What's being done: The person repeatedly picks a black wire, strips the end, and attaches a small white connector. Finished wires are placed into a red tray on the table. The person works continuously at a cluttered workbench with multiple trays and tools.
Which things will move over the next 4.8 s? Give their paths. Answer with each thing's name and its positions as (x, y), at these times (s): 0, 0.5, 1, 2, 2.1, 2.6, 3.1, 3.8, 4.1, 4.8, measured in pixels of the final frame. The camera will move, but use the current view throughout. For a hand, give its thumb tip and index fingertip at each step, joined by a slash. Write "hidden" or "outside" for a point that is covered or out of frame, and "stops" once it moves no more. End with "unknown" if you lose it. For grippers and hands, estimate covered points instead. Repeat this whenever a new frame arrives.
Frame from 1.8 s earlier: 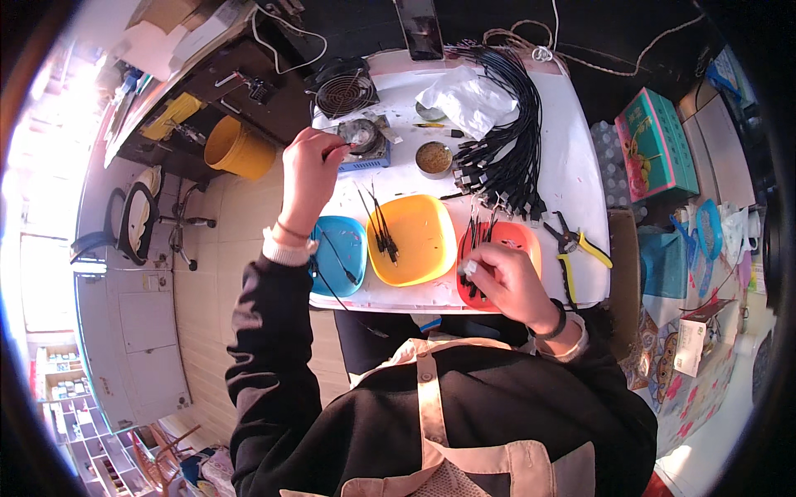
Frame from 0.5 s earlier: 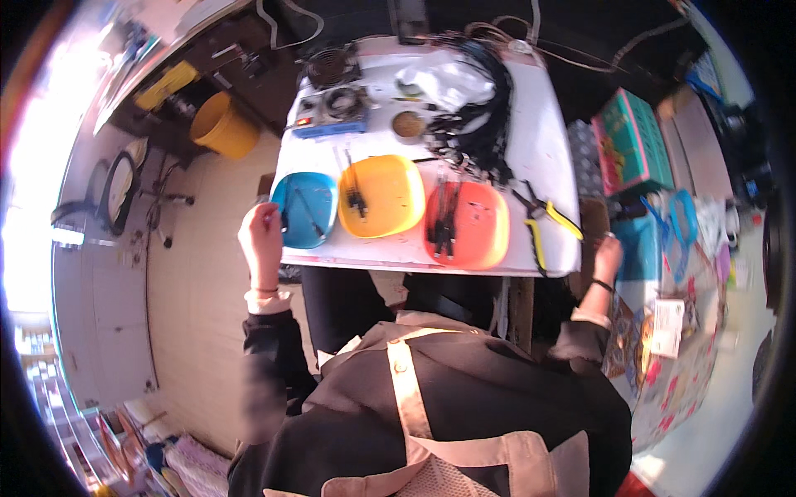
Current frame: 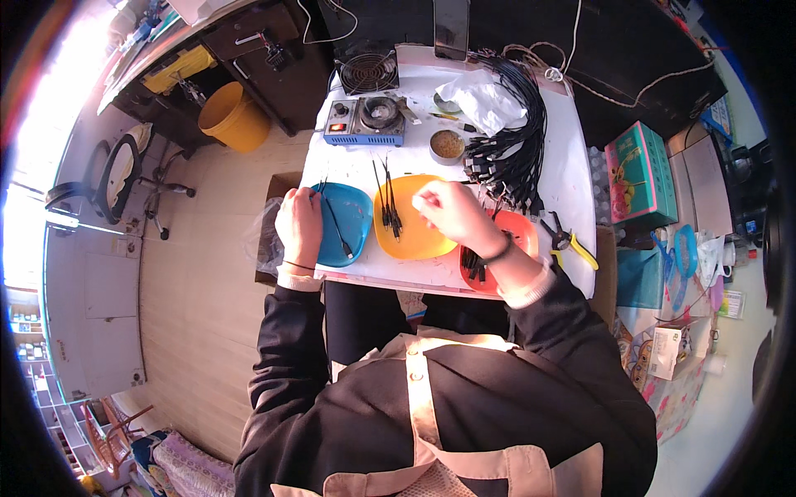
short black connector wire: (316, 190) (299, 185) (291, 158) (418, 344) (422, 345) (421, 323) (442, 335) (459, 315) (465, 307) (441, 317)
short black connector wire: (393, 203) (398, 205) (411, 183) (420, 365) (423, 367) (422, 348) (443, 360) hidden hidden hidden
left hand: (316, 195)/(310, 197) (306, 191)/(305, 191) (300, 164)/(299, 161) (413, 327)/(423, 315) (420, 329)/(429, 319) (419, 330)/(426, 323) (432, 340)/(444, 346) (446, 339)/(460, 330) (454, 325)/(465, 321) (450, 311)/(455, 315)
right hand: (418, 201)/(424, 205) (396, 182)/(404, 189) (418, 155)/(418, 158) (437, 331)/(434, 317) (447, 325)/(444, 312) (450, 347)/(444, 334) (457, 338)/(449, 326) (466, 318)/(452, 310) (462, 302)/(441, 287) (458, 308)/(460, 302)

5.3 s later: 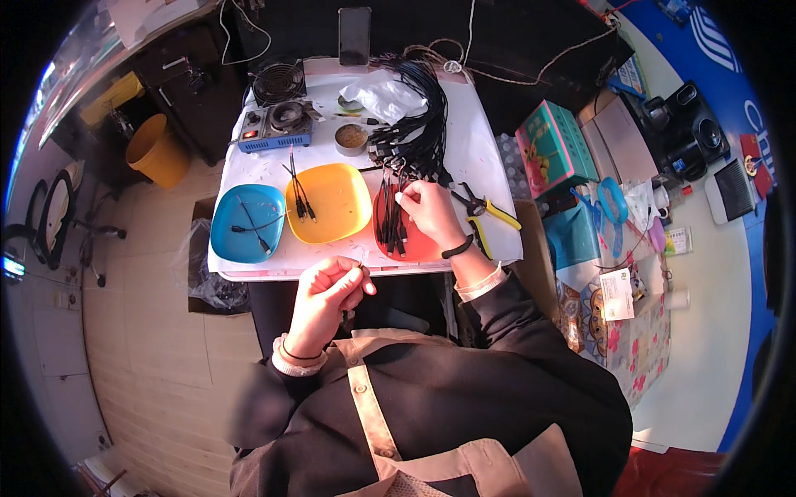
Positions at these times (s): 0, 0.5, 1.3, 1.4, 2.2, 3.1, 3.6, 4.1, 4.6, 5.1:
short black connector wire: (352, 304) (351, 295) (384, 325) (384, 325) (402, 290) (355, 287) (317, 236) (357, 323) (376, 279) hidden
short black connector wire: (353, 307) (358, 295) hidden hidden hidden (357, 292) (324, 248) hidden hidden hidden
short black connector wire: (399, 221) (400, 242) (406, 293) (405, 293) (411, 299) (361, 297) (321, 255) hidden hidden hidden
long black USB cable: hidden hidden hidden hidden hidden (479, 160) (331, 274) (380, 260) (379, 279) (403, 311)
left hand: (355, 269)/(362, 274) (349, 258)/(359, 254) (389, 278)/(399, 274) (390, 279)/(400, 275) (396, 292)/(403, 292) (357, 249)/(369, 256) (302, 191)/(324, 197) (348, 296)/(364, 297) (374, 286)/(388, 280) (390, 312)/(408, 309)
right hand: (400, 194)/(406, 199) (410, 214)/(417, 214) (422, 273)/(422, 261) (420, 273)/(420, 261) (412, 277)/(395, 273) (477, 121)/(479, 130) (351, 317)/(359, 311) (407, 225)/(399, 210) (396, 279)/(399, 272) (411, 287)/(401, 279)

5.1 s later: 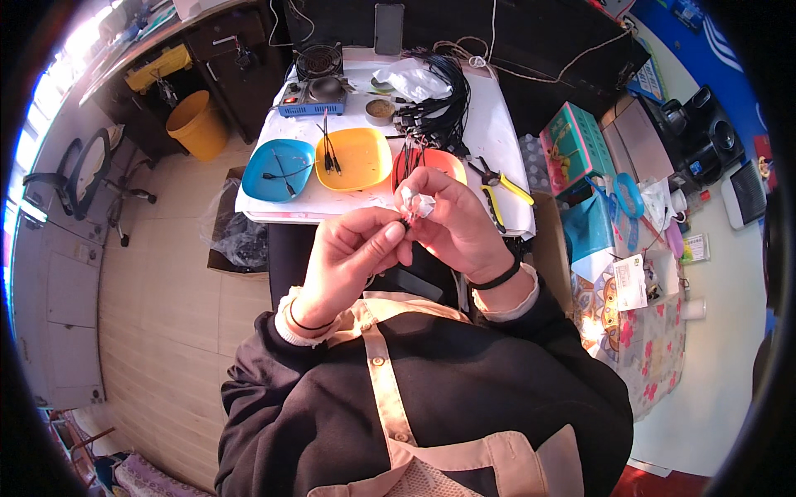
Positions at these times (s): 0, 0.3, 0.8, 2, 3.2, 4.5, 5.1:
long black USB cable: (405, 225) (407, 233) (393, 225) (400, 244) (382, 252) (396, 267) (394, 276)
left hand: (394, 225)/(411, 226) (398, 235)/(414, 232) (388, 234)/(399, 232) (384, 263)/(396, 249) (393, 257)/(398, 248) (390, 269)/(398, 266) (385, 278)/(393, 273)
right hand: (414, 199)/(406, 194) (411, 213)/(399, 204) (407, 202)/(403, 203) (414, 246)/(417, 235) (421, 248)/(419, 233) (413, 264)/(412, 253) (415, 277)/(408, 253)

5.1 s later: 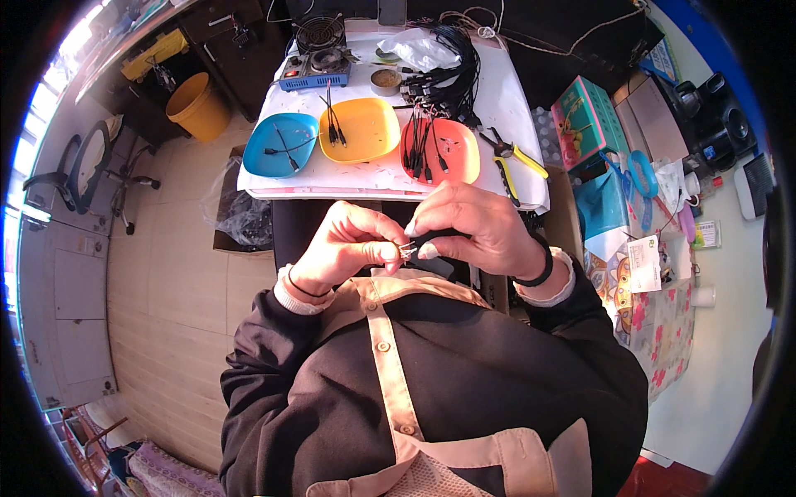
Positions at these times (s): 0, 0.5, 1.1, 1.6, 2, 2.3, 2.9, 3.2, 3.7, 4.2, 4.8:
long black USB cable: (404, 252) (403, 249) (411, 247) (410, 238) (417, 246) (409, 240) (398, 267) (403, 239) (396, 205) (347, 152) (321, 169)
left hand: (395, 255)/(403, 249) (396, 253)/(404, 245) (404, 249)/(411, 242) (402, 241)/(409, 237) (401, 244)/(413, 235) (400, 243)/(408, 237) (394, 249)/(408, 246) (395, 241)/(407, 236) (392, 205)/(402, 207) (379, 110)/(382, 107) (386, 89)/(385, 91)
right hand: (427, 253)/(419, 227) (428, 243)/(423, 228) (430, 245)/(424, 238) (430, 241)/(431, 227) (428, 240)/(423, 244) (430, 244)/(425, 222) (427, 240)/(422, 232) (417, 238)/(422, 227) (405, 207)/(406, 196) (434, 115)/(420, 111) (448, 137)/(440, 134)

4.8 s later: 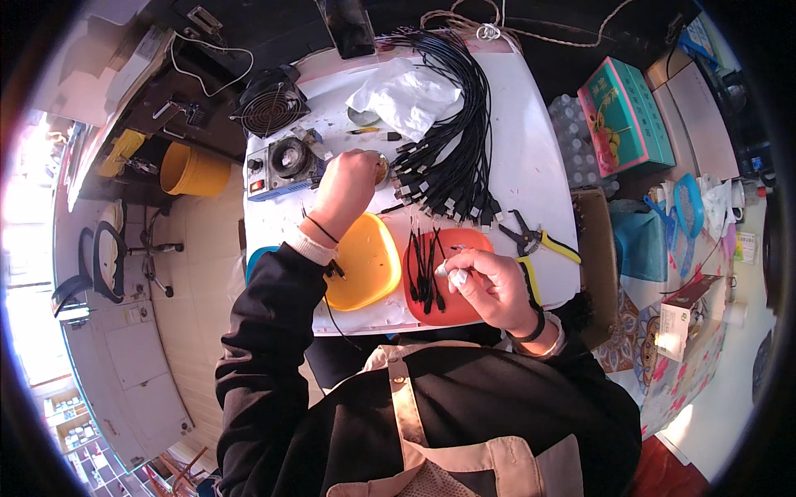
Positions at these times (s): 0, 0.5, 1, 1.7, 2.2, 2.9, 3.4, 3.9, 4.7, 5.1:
long black USB cable: (328, 298) (319, 307) (292, 312) (290, 311) (323, 363) (574, 256) (553, 226) hidden hidden hidden
short black connector wire: (286, 289) (286, 289) (286, 289) (286, 289) (286, 289) (286, 289) (286, 289) (286, 289) (295, 276) (301, 361)
short black connector wire: (327, 256) (327, 256) (327, 256) (327, 256) (327, 256) (327, 256) (327, 256) (327, 256) (340, 249) (327, 341)
left hand: (374, 168)/(373, 169) (354, 168)/(355, 161) (275, 163)/(274, 159) (277, 154)/(277, 153) (295, 322)/(303, 310) (308, 315)/(313, 307) (319, 321)/(324, 313) (253, 290)/(253, 286) (294, 274)/(291, 269) (284, 326)/(291, 312)
right hand: (455, 277)/(446, 271) (455, 278)/(446, 274) (439, 294)/(431, 287) (445, 293)/(432, 283) (338, 368)/(321, 340) (587, 242)/(583, 251) (549, 222)/(569, 229) (620, 240)/(618, 235) (333, 230)/(341, 226) (334, 329)/(343, 322)

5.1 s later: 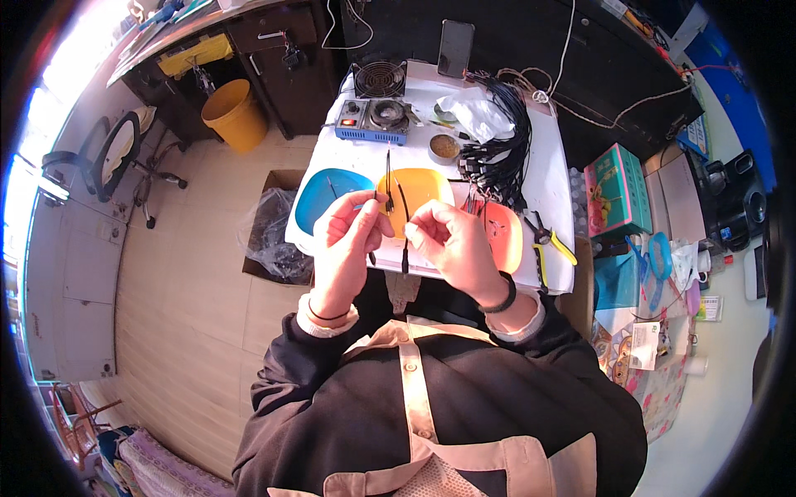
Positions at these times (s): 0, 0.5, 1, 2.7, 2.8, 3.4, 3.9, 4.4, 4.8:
short black connector wire: (372, 242) (418, 286) hidden (418, 331) (415, 332) (423, 334) (438, 308) (438, 295) (444, 294)
short black connector wire: (405, 230) (424, 286) hidden (427, 295) (427, 296) (432, 306) (439, 308) (441, 294) (446, 295)
left hand: (372, 205)/(383, 196) (415, 265)/(426, 255) (436, 277)/(440, 268) (420, 293)/(431, 296) (419, 294)/(431, 297) (423, 304)/(433, 310) (429, 307)/(435, 311) (430, 297)/(441, 291) (436, 299)/(444, 290)
right hand: (407, 230)/(413, 229) (429, 289)/(434, 279) (452, 271)/(455, 266) (437, 289)/(443, 281) (440, 287)/(444, 278) (447, 292)/(440, 281) (452, 291)/(444, 285) (453, 284)/(450, 281) (450, 275)/(435, 271)

